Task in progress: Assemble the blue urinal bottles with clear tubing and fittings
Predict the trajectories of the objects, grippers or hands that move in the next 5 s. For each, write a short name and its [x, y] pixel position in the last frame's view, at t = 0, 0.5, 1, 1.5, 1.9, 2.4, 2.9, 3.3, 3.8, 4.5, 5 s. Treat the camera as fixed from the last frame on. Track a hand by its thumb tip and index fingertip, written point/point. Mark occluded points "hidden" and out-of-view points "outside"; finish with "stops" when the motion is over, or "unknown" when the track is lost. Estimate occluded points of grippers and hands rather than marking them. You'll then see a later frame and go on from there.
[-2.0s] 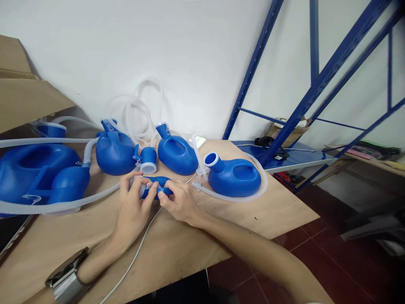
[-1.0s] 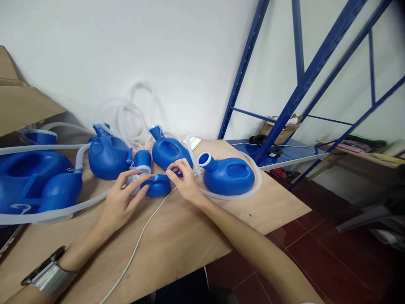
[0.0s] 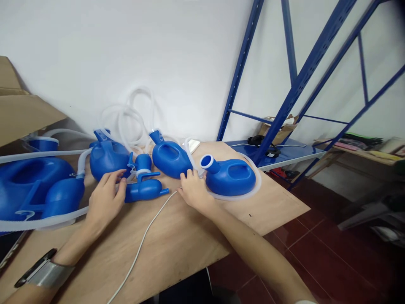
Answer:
clear tube with cap and clamp: [249, 195] [251, 194] [236, 196] [238, 195] [238, 196] [237, 195] [237, 197] [238, 200] [238, 207] stops
left hand: [125, 179]/[127, 172] [179, 174]/[197, 163] [190, 158]/[195, 143] [205, 156]/[208, 147] [210, 159]/[208, 154] [209, 161]/[206, 155] [212, 159]/[211, 154] [217, 163]/[212, 150] [217, 155]/[216, 151] [214, 158]/[207, 156] [216, 159]/[209, 155]
right hand: [182, 187]/[184, 179] [187, 179]/[182, 180] [218, 159]/[218, 148] [226, 164]/[229, 159] [226, 164]/[229, 159] [225, 165]/[228, 160] [226, 164]/[230, 160] [226, 163]/[232, 162] [227, 163]/[234, 162] stops

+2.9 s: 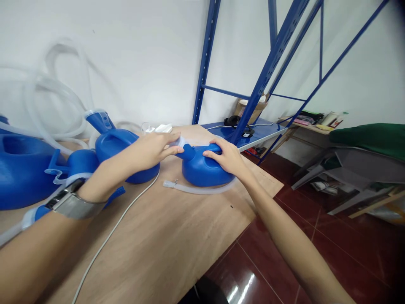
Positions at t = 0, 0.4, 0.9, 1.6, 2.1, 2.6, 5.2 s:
blue urinal bottle: [204, 167] [204, 167] [205, 169] [206, 169] [207, 170] [207, 170] [212, 171]
clear tube with cap and clamp: [216, 190] [218, 192] [218, 200] [218, 200] stops
left hand: [183, 148]/[182, 140] [190, 151]/[183, 136] [189, 141]/[188, 136] [187, 146]/[177, 143] [188, 146]/[180, 143] [198, 143]/[188, 141] [195, 141]/[186, 145]

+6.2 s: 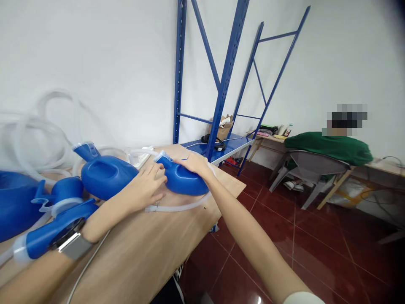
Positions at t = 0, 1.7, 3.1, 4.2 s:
blue urinal bottle: [185, 179] [172, 169] stops
long blue receiver with handle: [56, 228] [76, 227] [48, 144] hidden
clear tube with cap and clamp: [195, 204] [199, 183] [123, 140] [108, 126]
left hand: [163, 192]/[166, 183] [85, 232]/[95, 212] [64, 156]/[60, 125] unknown
right hand: [173, 159]/[180, 158] [130, 173]/[131, 169] [103, 144]/[123, 151] [103, 123]/[107, 126]

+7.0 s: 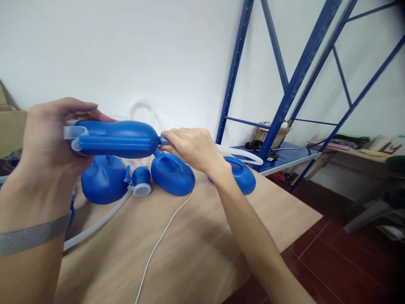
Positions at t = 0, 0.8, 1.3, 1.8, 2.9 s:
long blue receiver with handle: [116, 139] [98, 128] [102, 129] [106, 129] [106, 130]
clear tube with cap and clamp: [244, 155] [232, 145] stops
left hand: [98, 107]/[99, 112] [65, 99]/[59, 97] [69, 98]/[66, 100] [73, 98]/[73, 100] [80, 101]/[77, 105]
right hand: [159, 146]/[164, 140] [157, 132]/[149, 143] [156, 135]/[156, 146] [156, 134]/[157, 148] [150, 136]/[154, 153]

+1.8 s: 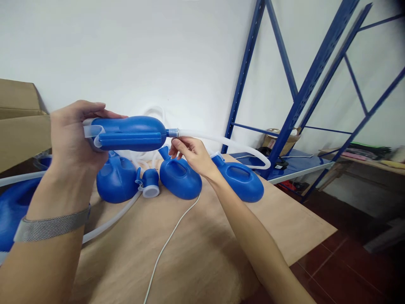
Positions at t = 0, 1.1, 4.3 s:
long blue receiver with handle: [128, 133] [128, 135] [169, 171]
clear tube with cap and clamp: [243, 149] [243, 150] [249, 192]
left hand: [105, 108]/[106, 109] [109, 109]/[108, 113] [173, 145]/[168, 154]
right hand: [171, 139]/[171, 152] [166, 141]/[168, 156] [239, 158]/[241, 155]

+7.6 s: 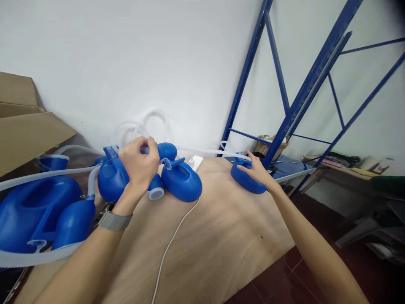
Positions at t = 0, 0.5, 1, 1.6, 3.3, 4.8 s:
long blue receiver with handle: [163, 153] [204, 177] [230, 176] [230, 167] stops
clear tube with cap and clamp: [218, 152] [259, 162] [284, 148] [288, 152] stops
blue urinal bottle: [182, 182] [182, 182] [183, 181] [183, 181] [229, 187] [239, 187]
short blue receiver cup: [154, 182] [154, 182] [154, 182] [154, 182] [156, 160] [177, 154]
translucent round lid: [156, 194] [156, 194] [156, 194] [156, 194] [165, 152] [135, 127]
coiled clear tube: [143, 129] [143, 129] [143, 129] [143, 129] [178, 183] [176, 217]
left hand: [150, 138]/[156, 149] [197, 162]/[199, 168] [189, 188]/[190, 179] [175, 189]/[173, 181] [160, 140]/[158, 146] [118, 115]/[133, 139]
right hand: [236, 166]/[245, 151] [198, 185]/[198, 160] [233, 177]/[232, 169] [206, 179]/[204, 165] [217, 168]/[216, 157] [164, 169]/[171, 145]

